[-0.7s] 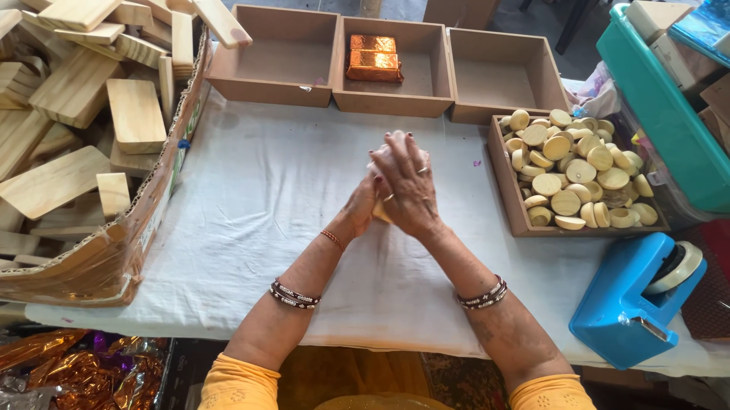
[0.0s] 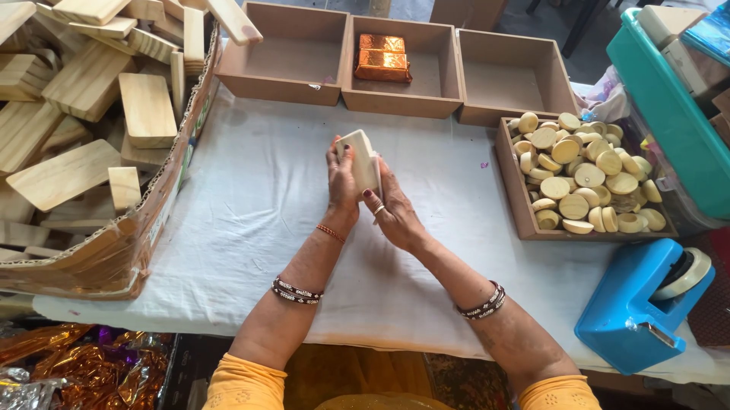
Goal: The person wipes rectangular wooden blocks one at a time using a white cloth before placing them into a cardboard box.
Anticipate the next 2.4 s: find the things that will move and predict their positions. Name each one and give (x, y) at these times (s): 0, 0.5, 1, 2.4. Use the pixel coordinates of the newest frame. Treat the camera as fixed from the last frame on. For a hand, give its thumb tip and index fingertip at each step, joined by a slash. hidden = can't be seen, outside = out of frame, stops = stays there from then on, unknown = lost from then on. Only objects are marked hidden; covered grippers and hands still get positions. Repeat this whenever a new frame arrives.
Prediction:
rectangular wooden block: (360, 163) (394, 186) (358, 165) (413, 182)
small white cloth: (376, 173) (410, 145) (385, 168) (427, 146)
left hand: (350, 148)/(345, 138) (394, 164)/(394, 151) (344, 148)/(334, 144) (403, 178)/(410, 160)
right hand: (369, 189)/(380, 154) (413, 157)/(413, 129) (379, 174)/(373, 162) (444, 147)/(424, 153)

